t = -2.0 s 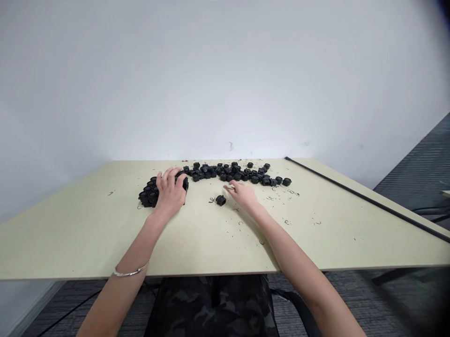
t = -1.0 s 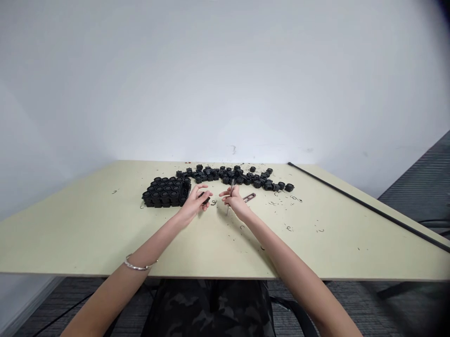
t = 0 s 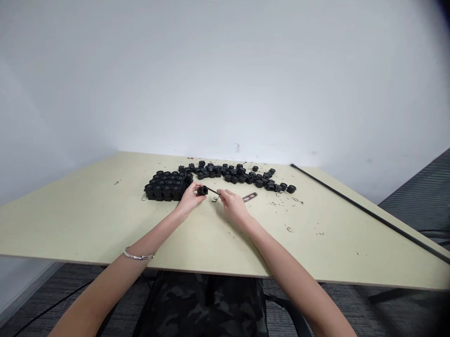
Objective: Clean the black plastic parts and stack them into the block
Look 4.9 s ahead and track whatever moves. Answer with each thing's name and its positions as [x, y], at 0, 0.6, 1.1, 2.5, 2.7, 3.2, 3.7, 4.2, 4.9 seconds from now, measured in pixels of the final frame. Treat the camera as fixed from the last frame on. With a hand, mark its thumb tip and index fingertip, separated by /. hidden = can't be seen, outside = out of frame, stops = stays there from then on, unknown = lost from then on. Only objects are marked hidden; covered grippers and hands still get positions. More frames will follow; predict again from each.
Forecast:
slim metal craft knife: [215, 192] [215, 192] [216, 192] [212, 199] [212, 201] [216, 195] [235, 189] [244, 183] [253, 184]
small black plastic cap: [202, 191] [202, 188] [204, 188] [201, 189] [201, 189] [190, 179] [185, 189] stops
left hand: [207, 197]/[204, 187] [204, 192]/[203, 184] [204, 186]/[203, 183] [201, 192]/[199, 184] [200, 193]/[200, 184] [188, 184]/[190, 173] [181, 193]/[193, 185] stops
right hand: [222, 197]/[216, 193] [222, 197]/[217, 195] [221, 196]/[217, 195] [209, 203]/[210, 206] [210, 202]/[211, 204] [217, 194]/[215, 199] [235, 191]/[234, 188] [243, 187]/[243, 185] [251, 187]/[253, 185]

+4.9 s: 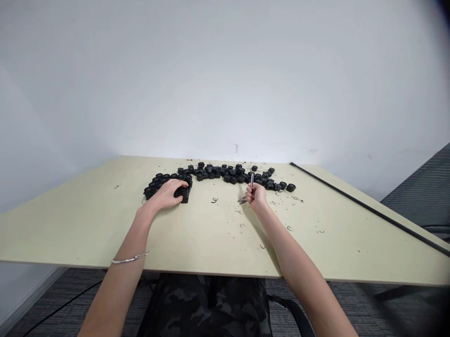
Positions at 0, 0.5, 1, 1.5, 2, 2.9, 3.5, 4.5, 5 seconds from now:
slim metal craft knife: [252, 183] [258, 183] [269, 177] [263, 183] [263, 181] [220, 189] [216, 192] [218, 189] [215, 191]
small black plastic cap: hidden hidden hidden [260, 184] [259, 183] [211, 195] [207, 194] [204, 191] [203, 191]
left hand: [181, 197]/[189, 188] [183, 194]/[189, 184] [183, 191]/[188, 184] [184, 192]/[189, 184] [189, 188]/[195, 184] [210, 194]/[214, 192] [206, 190]/[208, 189] [203, 185]/[206, 189] [202, 185]/[205, 188]
right hand: [250, 186]/[252, 185] [256, 185]/[257, 185] [268, 184]/[265, 181] [263, 188]/[262, 184] [263, 188]/[262, 183] [222, 194]/[218, 190] [220, 197]/[214, 198] [220, 195]/[215, 190] [218, 194]/[216, 199]

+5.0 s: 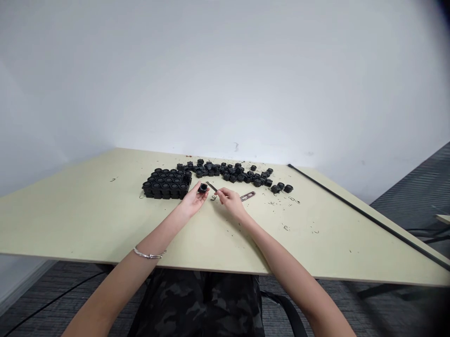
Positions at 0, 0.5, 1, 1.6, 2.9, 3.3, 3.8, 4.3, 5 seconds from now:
small black plastic cap: [202, 188] [205, 189] [204, 184] [206, 184] [210, 180] [167, 162] [157, 166] stops
left hand: [201, 182]/[205, 185] [204, 183]/[206, 183] [201, 181]/[203, 179] [203, 180]/[204, 177] [213, 184]/[210, 177] [172, 166]/[169, 158] [162, 170]/[158, 162] [164, 171]/[162, 163] [152, 157]/[154, 156]

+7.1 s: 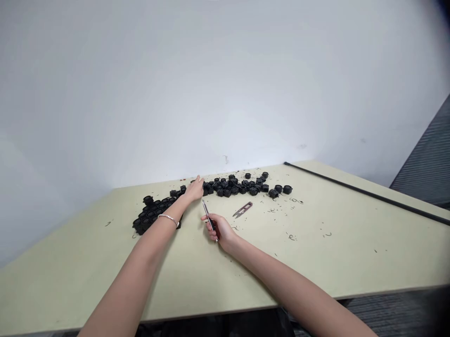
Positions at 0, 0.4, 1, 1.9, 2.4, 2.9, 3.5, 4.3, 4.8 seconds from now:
slim metal craft knife: [209, 217] [209, 217] [220, 208] [208, 207] [207, 212] [208, 211] [209, 215] stops
small black plastic cap: hidden [202, 189] [206, 203] [197, 211] [198, 212] stops
left hand: [202, 191]/[205, 180] [202, 194]/[204, 188] [209, 208]/[205, 197] [202, 217]/[201, 206] [201, 217]/[204, 205] [203, 215]/[202, 205] [200, 213]/[201, 207] [194, 215]/[205, 207] [194, 215]/[207, 209]
right hand: [208, 216]/[204, 218] [208, 216]/[204, 218] [219, 206]/[215, 207] [214, 214]/[208, 212] [210, 214]/[206, 213] [206, 214]/[206, 210] [204, 216]/[205, 208] [204, 216]/[203, 208] [205, 217]/[204, 212]

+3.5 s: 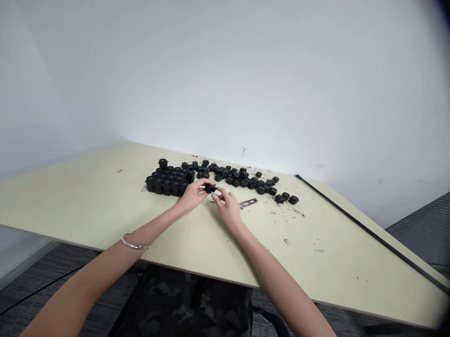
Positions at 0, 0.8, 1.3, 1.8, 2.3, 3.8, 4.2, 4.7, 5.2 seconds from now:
slim metal craft knife: [217, 196] [217, 198] [216, 197] [217, 195] [216, 196] [231, 190] [231, 189] [229, 186] [230, 183]
small black plastic cap: [210, 188] [211, 188] [211, 191] [191, 171] [155, 162] [159, 165] stops
small black plastic cap: hidden hidden hidden [206, 176] [206, 176] [206, 176] [209, 178] [213, 179] [217, 191]
left hand: [211, 191]/[214, 186] [205, 191]/[217, 186] [205, 190]/[218, 189] [194, 178]/[195, 165] [155, 165]/[157, 158] [178, 167]/[188, 161] [211, 184]/[214, 175] [211, 186]/[216, 179] [217, 197]/[218, 188]
right hand: [213, 195]/[214, 188] [214, 195]/[213, 188] [214, 195]/[212, 191] [214, 195]/[214, 190] [214, 199]/[213, 191] [230, 189]/[226, 183] [230, 190]/[226, 187] [229, 190]/[224, 189] [233, 187]/[225, 189]

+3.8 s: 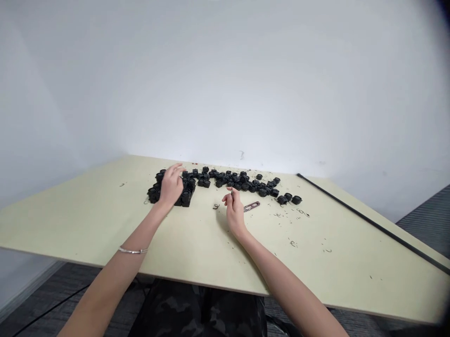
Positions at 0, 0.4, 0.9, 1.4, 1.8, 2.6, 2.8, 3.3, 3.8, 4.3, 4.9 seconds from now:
slim metal craft knife: [232, 196] [232, 195] [230, 191] [231, 189] [222, 195] [219, 198] [219, 198] [220, 197] [222, 195] [228, 190] [219, 197]
small black plastic cap: [207, 183] [210, 185] [213, 186] [218, 198] [214, 193] stops
left hand: [178, 177]/[187, 170] [212, 191]/[214, 181] [212, 193]/[217, 185] [218, 203]/[219, 194] [215, 197]/[217, 189] [213, 197]/[211, 188] [213, 197]/[213, 187] [213, 197]/[210, 187] [213, 198]/[210, 190] [213, 198]/[211, 190] [212, 196]/[214, 188]
right hand: [230, 195]/[226, 189] [231, 195]/[227, 193] [230, 195]/[225, 195] [234, 193]/[226, 195] [224, 195]/[219, 198] [218, 199]/[216, 201] [218, 199]/[217, 201] [220, 198]/[218, 200] [222, 196]/[221, 198] [230, 191]/[224, 199] [219, 198]/[218, 203]

